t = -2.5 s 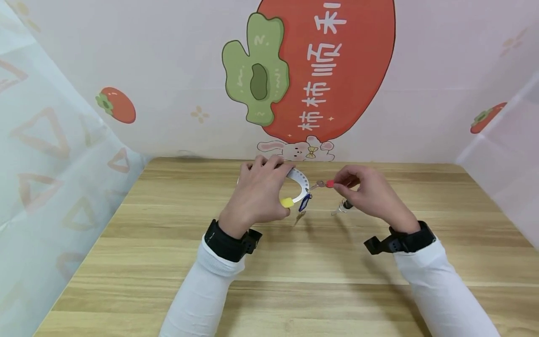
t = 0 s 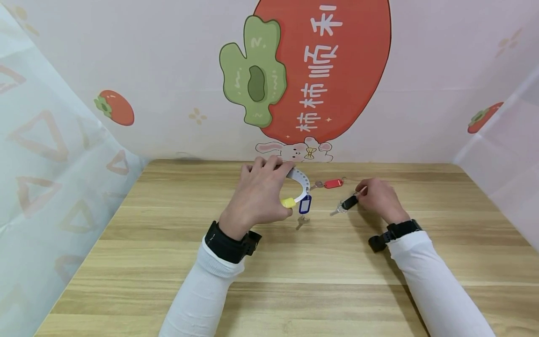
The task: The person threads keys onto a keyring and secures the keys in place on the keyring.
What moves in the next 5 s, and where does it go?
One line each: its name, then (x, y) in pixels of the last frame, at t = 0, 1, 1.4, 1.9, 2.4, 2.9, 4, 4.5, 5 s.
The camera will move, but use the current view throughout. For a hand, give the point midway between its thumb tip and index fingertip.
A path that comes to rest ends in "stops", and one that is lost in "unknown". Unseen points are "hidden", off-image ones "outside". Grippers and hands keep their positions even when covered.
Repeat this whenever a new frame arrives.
key with black tag: (347, 204) (346, 205) (346, 203) (346, 195) (340, 192) (334, 196) (325, 197) (326, 201) (324, 198)
right hand: (355, 195) (354, 197) (354, 195) (349, 186) (346, 180) (335, 182) (323, 183) stops

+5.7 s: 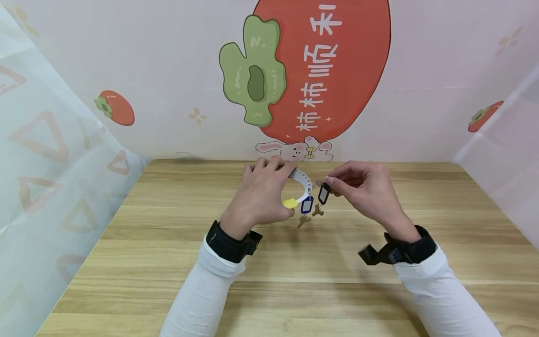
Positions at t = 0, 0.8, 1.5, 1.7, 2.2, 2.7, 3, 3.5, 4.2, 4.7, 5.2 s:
key with black tag: (323, 197) (323, 197) (321, 200) (321, 202) (319, 203) (316, 206) (318, 205) (317, 203) (317, 197) (317, 192) (320, 192)
right hand: (324, 181) (325, 182) (320, 184) (319, 186) (318, 188) (316, 192) (317, 189) (315, 189) (316, 187) stops

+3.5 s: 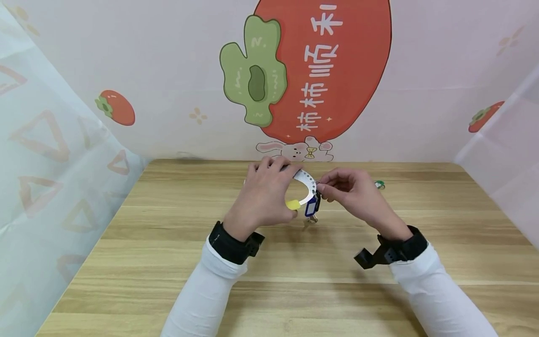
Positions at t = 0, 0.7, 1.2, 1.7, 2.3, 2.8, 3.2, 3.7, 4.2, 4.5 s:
key with black tag: (318, 203) (317, 197) (317, 192) (320, 192) (322, 192) (318, 197) (321, 206) (318, 199) (316, 199) (319, 203)
right hand: (315, 189) (316, 187) (317, 183) (317, 184) (320, 187) (319, 194) (316, 200) stops

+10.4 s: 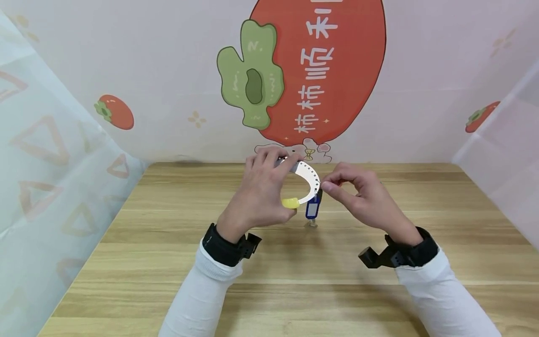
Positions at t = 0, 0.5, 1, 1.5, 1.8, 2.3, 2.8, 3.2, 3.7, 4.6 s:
key with green tag: (377, 186) (377, 186) (377, 186) (377, 186) (379, 189) (377, 191) (378, 193) (370, 190) (350, 198) (341, 200)
right hand: (319, 189) (338, 173) (359, 175) (379, 180) (378, 185) (377, 192) (378, 194) (367, 182) (342, 183) (325, 183)

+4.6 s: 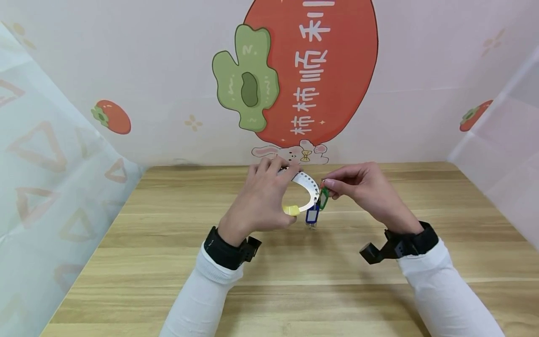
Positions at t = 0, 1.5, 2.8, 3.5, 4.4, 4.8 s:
right hand: (321, 184) (313, 185) (313, 190) (313, 192) (314, 194) (317, 195)

